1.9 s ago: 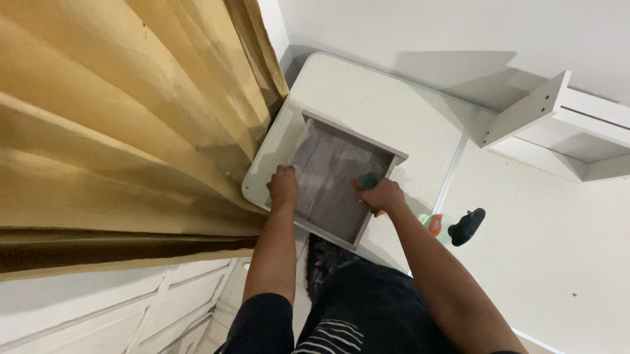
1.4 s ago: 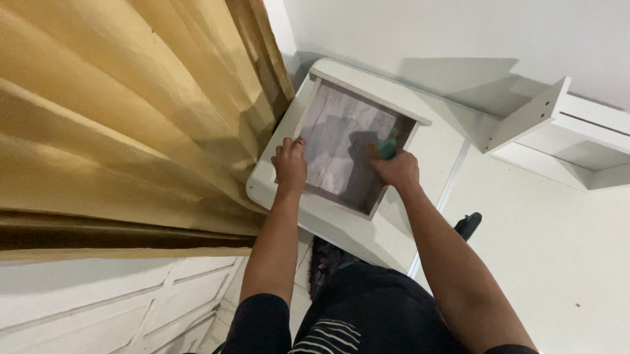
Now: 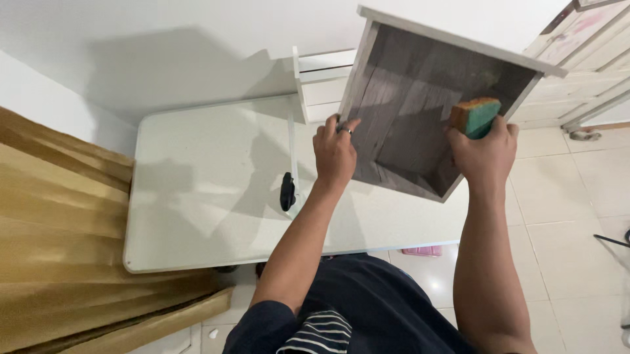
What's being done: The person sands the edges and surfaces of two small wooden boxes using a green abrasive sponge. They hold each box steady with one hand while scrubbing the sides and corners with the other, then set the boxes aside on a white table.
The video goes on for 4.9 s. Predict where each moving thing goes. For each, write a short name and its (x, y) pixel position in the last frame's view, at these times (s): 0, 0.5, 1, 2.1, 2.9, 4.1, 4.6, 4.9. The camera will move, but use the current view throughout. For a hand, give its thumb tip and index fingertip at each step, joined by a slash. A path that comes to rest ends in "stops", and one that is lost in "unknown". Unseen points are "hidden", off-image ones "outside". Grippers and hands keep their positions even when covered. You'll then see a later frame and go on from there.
gray wood-grain drawer: (433, 106) (419, 175) (398, 182) (400, 182) (398, 180) (416, 136) (412, 124) (414, 123)
green and orange sponge: (475, 117) (478, 178) (455, 176) (488, 192) (494, 191) stops
left hand: (346, 140)/(356, 120) (357, 191)/(368, 176) (348, 198)/(353, 182) (362, 196)/(353, 192) (370, 229)/(369, 224) (399, 106)/(381, 120) (375, 101)/(353, 83) (370, 101)/(354, 89)
right hand: (454, 134)/(485, 125) (443, 187)/(470, 183) (417, 184)/(443, 179) (452, 199)/(488, 192) (393, 243)/(391, 227) (419, 108)/(429, 123) (419, 87)/(425, 99) (421, 81)/(427, 94)

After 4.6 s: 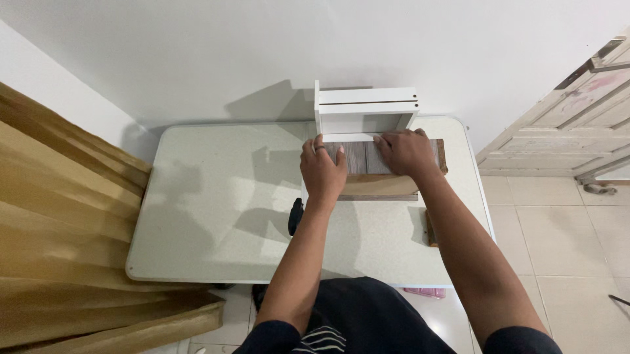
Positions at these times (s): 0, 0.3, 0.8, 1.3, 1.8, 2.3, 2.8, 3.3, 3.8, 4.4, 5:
gray wood-grain drawer: (376, 169) (377, 168) (378, 193) (369, 199) (370, 201) (370, 199) (377, 208) (372, 184) (370, 184) (370, 192) (370, 192)
green and orange sponge: (431, 229) (431, 229) (431, 229) (431, 229) (431, 229) (431, 229) (431, 229) (431, 229) (431, 229) (440, 221) (432, 206)
left hand: (341, 151)/(320, 137) (336, 151)/(322, 141) (338, 134)/(330, 138) (353, 135)/(350, 139) (336, 164)/(340, 174) (342, 165)/(359, 174) (348, 164)/(361, 162) (352, 185)/(344, 162) (360, 214)/(348, 182) (297, 245)/(271, 230) (304, 215)/(293, 205)
right hand: (378, 137)/(385, 146) (379, 132)/(387, 142) (389, 161)/(395, 173) (391, 181)/(387, 188) (399, 157)/(383, 173) (380, 149)/(362, 155) (391, 160)/(378, 161) (396, 186)/(379, 186) (383, 196)/(371, 202) (417, 229)/(432, 205) (437, 216)/(434, 195)

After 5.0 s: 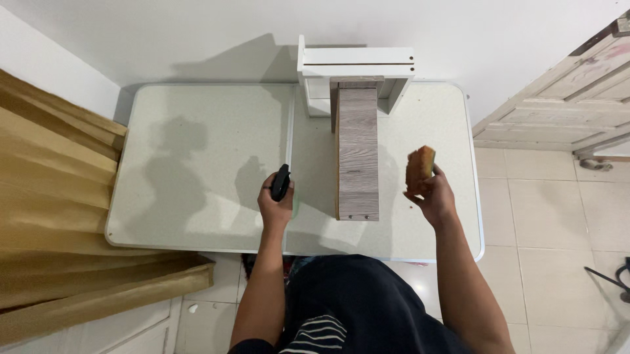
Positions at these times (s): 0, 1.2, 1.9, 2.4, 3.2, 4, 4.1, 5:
gray wood-grain drawer: (356, 150) (356, 150) (356, 150) (356, 150) (356, 150) (369, 171) (367, 172) (363, 172)
green and orange sponge: (420, 170) (368, 126) (386, 121) (355, 108) (359, 118) (366, 114) stops
green spray bottle with black nozzle: (281, 186) (331, 150) (285, 149) (279, 170) (274, 173) stops
left hand: (293, 181)/(281, 172) (338, 161)/(342, 142) (301, 148)/(290, 135) (293, 166)/(281, 155) (309, 135)/(298, 119) (347, 98)/(351, 96) (347, 97)/(352, 95) (352, 99)/(355, 97)
right hand: (427, 183)/(425, 162) (398, 137)/(371, 109) (386, 142)/(404, 122) (363, 137)/(367, 114) (373, 148)/(372, 126) (374, 141)/(375, 117) (372, 146)/(370, 122) (386, 134)/(379, 122)

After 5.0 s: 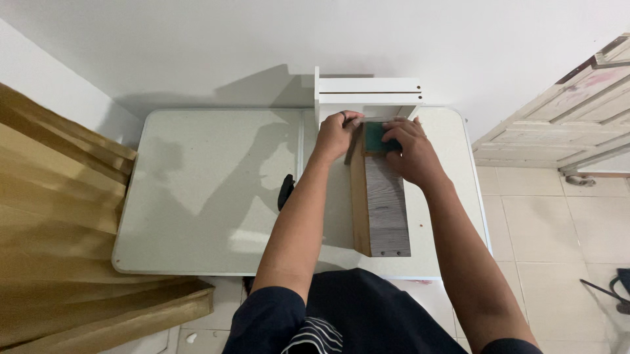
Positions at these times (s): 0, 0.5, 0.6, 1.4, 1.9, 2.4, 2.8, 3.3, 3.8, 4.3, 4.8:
gray wood-grain drawer: (381, 191) (372, 191) (371, 189) (371, 188) (369, 186) stops
green and orange sponge: (380, 139) (376, 138) (379, 145) (365, 147) (373, 142) (372, 144) (372, 137) (372, 137) (368, 137) (371, 139) (374, 146)
right hand: (395, 152)/(387, 141) (391, 156)/(384, 139) (393, 162)/(387, 146) (382, 165)/(372, 150) (387, 160)/(379, 144) (387, 163)/(378, 147) (387, 157)/(379, 142) (383, 155)/(377, 138) (384, 156)/(376, 140) (387, 154)/(379, 139) (390, 159)/(382, 147)

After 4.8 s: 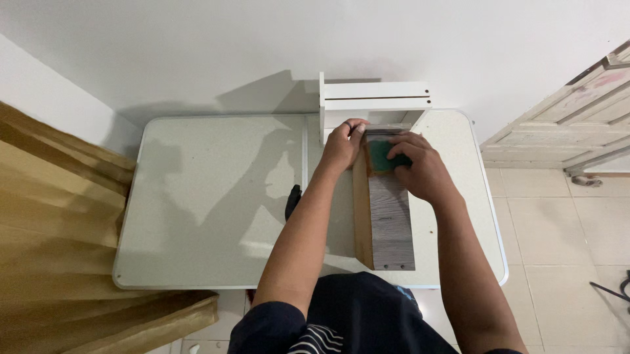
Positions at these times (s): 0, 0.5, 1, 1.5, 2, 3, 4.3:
green and orange sponge: (384, 156) (389, 159) (389, 168) (394, 188) (393, 199) (390, 205) (381, 235)
right hand: (401, 169)/(392, 158) (408, 171)/(400, 160) (409, 180)/(400, 168) (416, 196)/(404, 188) (413, 205)/(402, 201) (414, 219)/(396, 209) (409, 253)/(387, 242)

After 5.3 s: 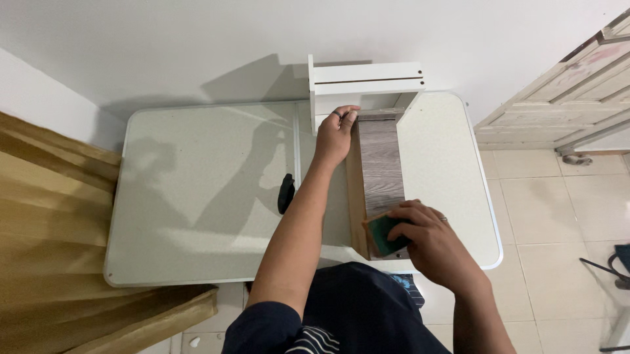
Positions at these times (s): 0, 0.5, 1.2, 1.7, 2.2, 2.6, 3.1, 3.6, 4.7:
green and orange sponge: (385, 234) (379, 233) (396, 252) (399, 250) (399, 244) (394, 252) (397, 249) (383, 225) (376, 143)
right hand: (410, 245)/(394, 239) (407, 247)/(389, 238) (415, 262)/(402, 257) (422, 256)/(406, 251) (425, 254)/(408, 246) (414, 259)/(402, 255) (425, 257)/(402, 251) (414, 238)/(389, 230) (397, 158)/(383, 145)

